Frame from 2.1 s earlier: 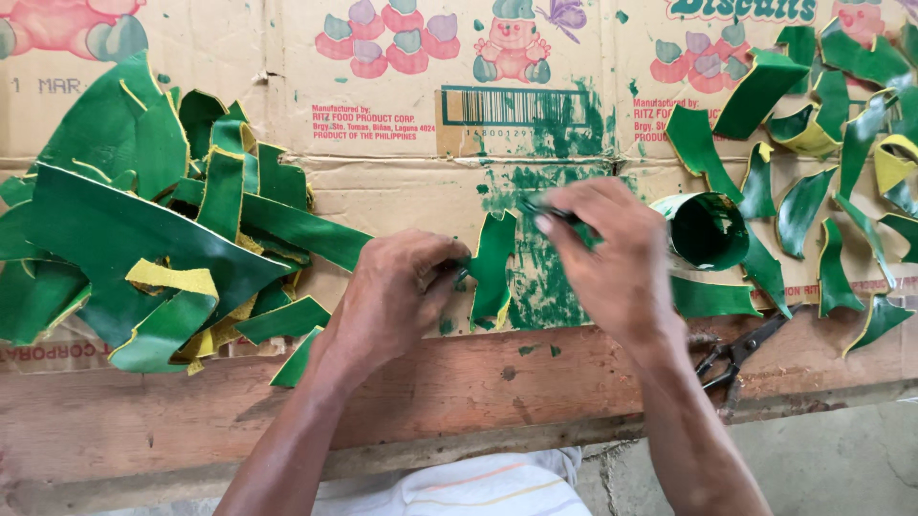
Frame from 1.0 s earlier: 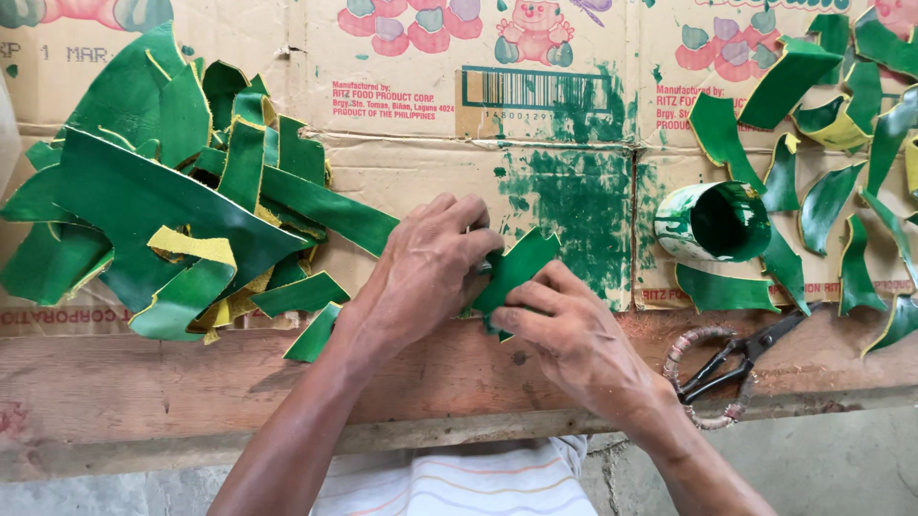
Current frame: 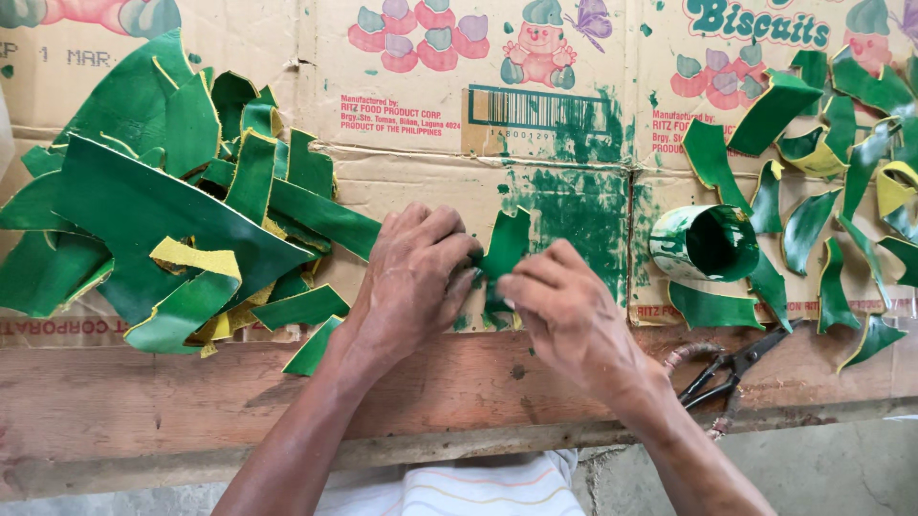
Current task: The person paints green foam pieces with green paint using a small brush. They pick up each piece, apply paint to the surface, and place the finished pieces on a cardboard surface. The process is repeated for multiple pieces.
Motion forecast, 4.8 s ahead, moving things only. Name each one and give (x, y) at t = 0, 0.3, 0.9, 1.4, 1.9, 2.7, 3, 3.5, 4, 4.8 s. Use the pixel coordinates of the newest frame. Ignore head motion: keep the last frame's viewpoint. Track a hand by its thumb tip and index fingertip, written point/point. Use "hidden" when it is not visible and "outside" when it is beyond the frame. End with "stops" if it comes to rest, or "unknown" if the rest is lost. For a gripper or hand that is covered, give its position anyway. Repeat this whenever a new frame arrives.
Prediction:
small jagged green foam piece: (503, 252) (506, 257) (500, 227) outside outside outside hidden hidden hidden hidden
long narrow green foam strip: (324, 216) (324, 216) (324, 216) (324, 216) hidden hidden hidden (348, 115) (510, 155) (431, 158)
small paint-soaked applicator: (496, 294) (497, 437) (516, 312) (472, 25) outside outside outside outside outside (566, 86)
left hand: (469, 275)/(472, 256) (470, 276)/(477, 250) (467, 253)/(472, 223) outside outside outside outside (280, 22)/(301, 3) (448, 129)/(458, 117) (545, 219)/(558, 187)
right hand: (516, 303)/(500, 291) (530, 433)/(503, 426) (528, 327)/(537, 308) (481, 49)/(488, 13) outside outside outside outside outside (573, 100)/(588, 80)

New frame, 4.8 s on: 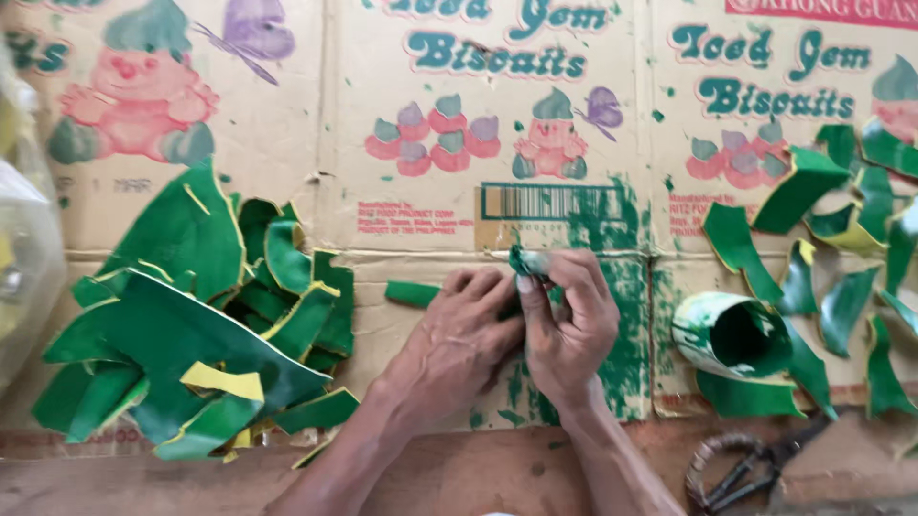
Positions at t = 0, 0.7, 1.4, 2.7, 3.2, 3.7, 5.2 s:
long narrow green foam strip: (419, 295) (454, 257) (493, 320) stops
small paint-soaked applicator: (521, 261) (551, 258) (510, 256) (524, 415) (484, 287) (517, 322) (504, 307)
left hand: (510, 354)/(520, 330) (506, 374)/(541, 339) (451, 323)/(466, 296) (434, 363)/(437, 342) (431, 353)/(430, 327) (469, 394)/(456, 346) (441, 282)/(459, 212)
right hand: (528, 270)/(537, 259) (550, 264)/(561, 256) (518, 269)/(518, 250) (539, 412)/(525, 406) (501, 290)/(482, 282) (533, 331)/(521, 322) (521, 316)/(512, 305)

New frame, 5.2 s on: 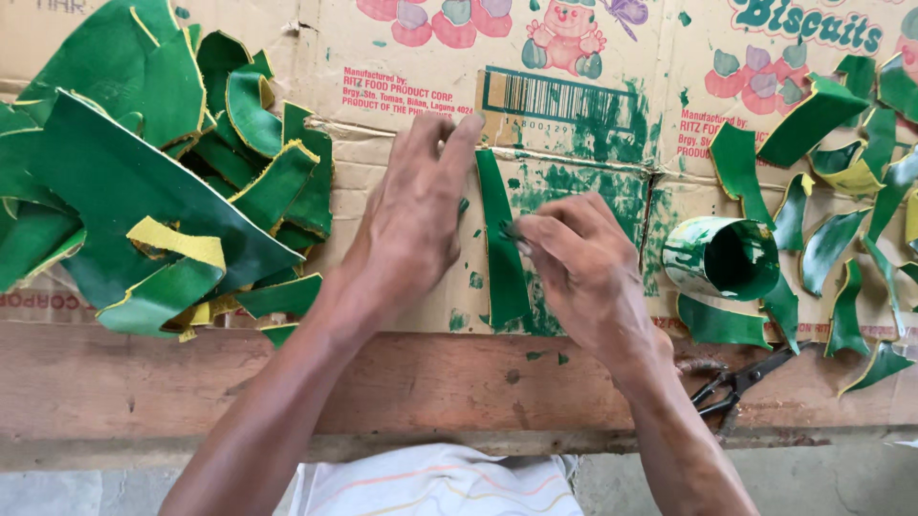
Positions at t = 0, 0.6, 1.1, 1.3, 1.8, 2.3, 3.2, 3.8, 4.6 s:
long narrow green foam strip: (501, 244) (501, 244) (510, 232) (507, 216) (579, 195) outside outside outside hidden
small paint-soaked applicator: (511, 231) (529, 408) (560, 388) (577, 384) (664, 313) outside outside outside (747, 199)
left hand: (441, 199)/(469, 114) (432, 280)/(440, 226) (539, 304)/(494, 211) (522, 296)/(495, 201) (554, 268)/(535, 152) outside outside outside outside/(912, 65)
right hand: (528, 243)/(521, 227) (562, 429)/(542, 400) (578, 405)/(576, 383) (595, 404)/(595, 379) (674, 338)/(687, 312) outside outside outside (759, 215)/(787, 197)

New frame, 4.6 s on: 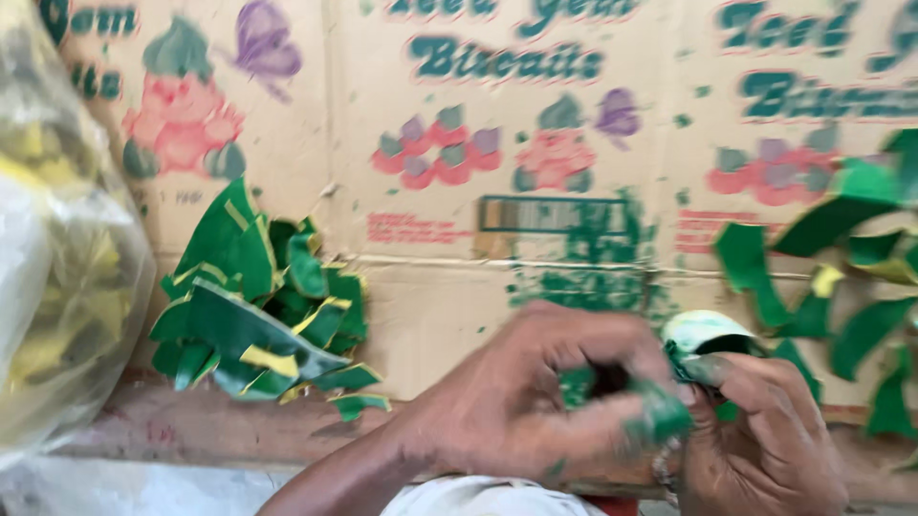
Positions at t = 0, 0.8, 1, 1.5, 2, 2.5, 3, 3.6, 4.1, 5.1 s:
large angular green foam piece: (244, 333) (244, 333) (244, 333) (234, 332) (232, 358) (477, 341) (480, 344) (486, 354) (468, 343) (462, 344)
small paint-soaked applicator: (677, 361) (496, 390) (500, 389) (452, 414) (486, 431) (596, 450) (682, 398) (700, 412) (632, 426) (482, 350)
left hand: (635, 413)/(642, 403) outside/(388, 507) outside/(393, 505) (299, 414)/(309, 380) (269, 389)/(274, 384) (494, 400)/(522, 378) (515, 419)/(525, 383) (486, 420)/(498, 371) (405, 371)/(421, 341) (411, 366)/(419, 342)
right hand: (686, 377)/(709, 368) (508, 397)/(513, 395) (510, 395)/(513, 390) (461, 422)/(465, 416) (493, 438)/(500, 434) (608, 464)/(618, 464) (689, 404)/(693, 389) (708, 433)/(717, 416) (641, 441)/(643, 441) (494, 353)/(483, 350)

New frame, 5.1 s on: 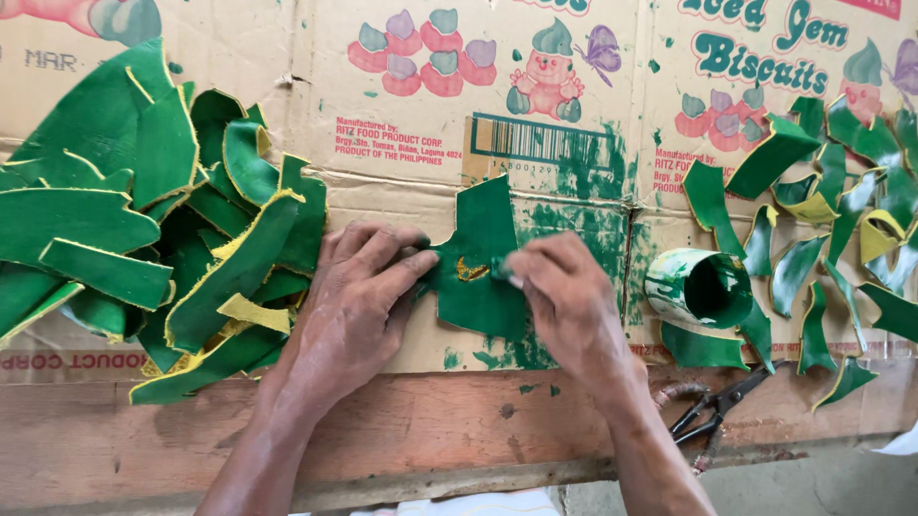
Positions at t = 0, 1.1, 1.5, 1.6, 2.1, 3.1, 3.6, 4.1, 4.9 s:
large angular green foam piece: (479, 264) (482, 269) (481, 281) (478, 285) (483, 273) (477, 265) (474, 284) (480, 276) (509, 288)
small paint-soaked applicator: (505, 268) (493, 349) (470, 191) (467, 201) (493, 352) (459, 317) (474, 255) (479, 299) (499, 435)
left hand: (410, 299)/(432, 256) (421, 297)/(431, 263) (422, 297)/(422, 273) (421, 297)/(420, 273) (413, 289)/(418, 254) (378, 284)/(392, 240) (401, 301)/(425, 247) (408, 303)/(430, 246) (437, 315)/(470, 251)
right hand: (518, 271)/(510, 264) (519, 357)/(497, 344) (487, 207)/(480, 191) (487, 214)/(476, 199) (514, 358)/(498, 344) (473, 310)/(459, 298) (495, 271)/(486, 252) (494, 319)/(487, 303) (513, 451)/(517, 439)

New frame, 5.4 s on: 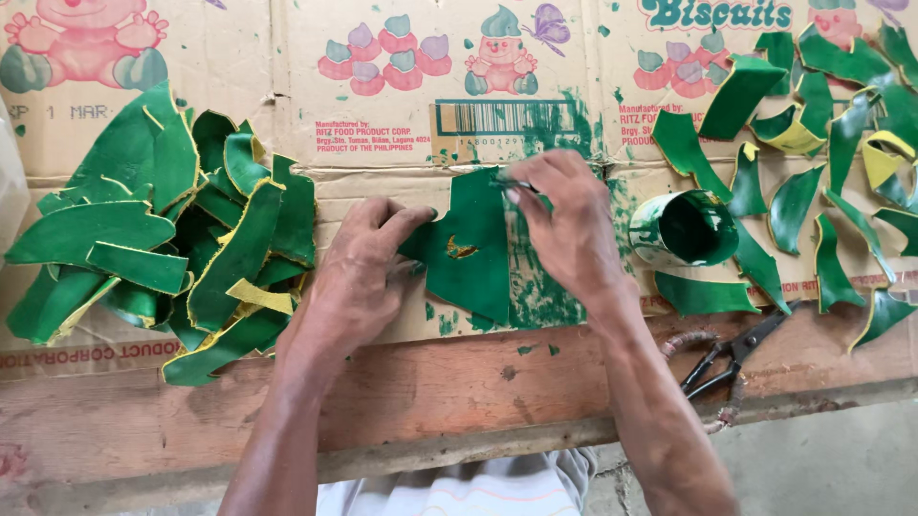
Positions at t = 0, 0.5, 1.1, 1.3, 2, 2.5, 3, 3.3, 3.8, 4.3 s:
large angular green foam piece: (466, 244) (454, 244) (456, 240) (455, 242) (457, 221) (462, 220) (464, 220) (464, 219) (460, 237) (449, 240)
small paint-soaked applicator: (502, 179) (483, 258) (517, 355) (529, 307) (546, 256) (562, 263) (549, 265) (548, 264) (533, 269) (479, 237)
left hand: (410, 274)/(427, 215) (401, 270)/(415, 214) (403, 264)/(416, 209) (405, 265)/(418, 207) (447, 298)/(489, 229) (469, 311)/(480, 237) (440, 303)/(499, 217) (435, 306)/(502, 217) (398, 258)/(403, 212) (385, 263)/(402, 201)
right hand: (513, 195)/(508, 179) (500, 261)/(482, 259) (536, 378)/(525, 361) (533, 321)/(526, 306) (553, 269)/(554, 247) (568, 275)/(571, 255) (557, 280)/(561, 259) (555, 278)/(558, 259) (540, 279)/(539, 262) (489, 244)/(482, 228)

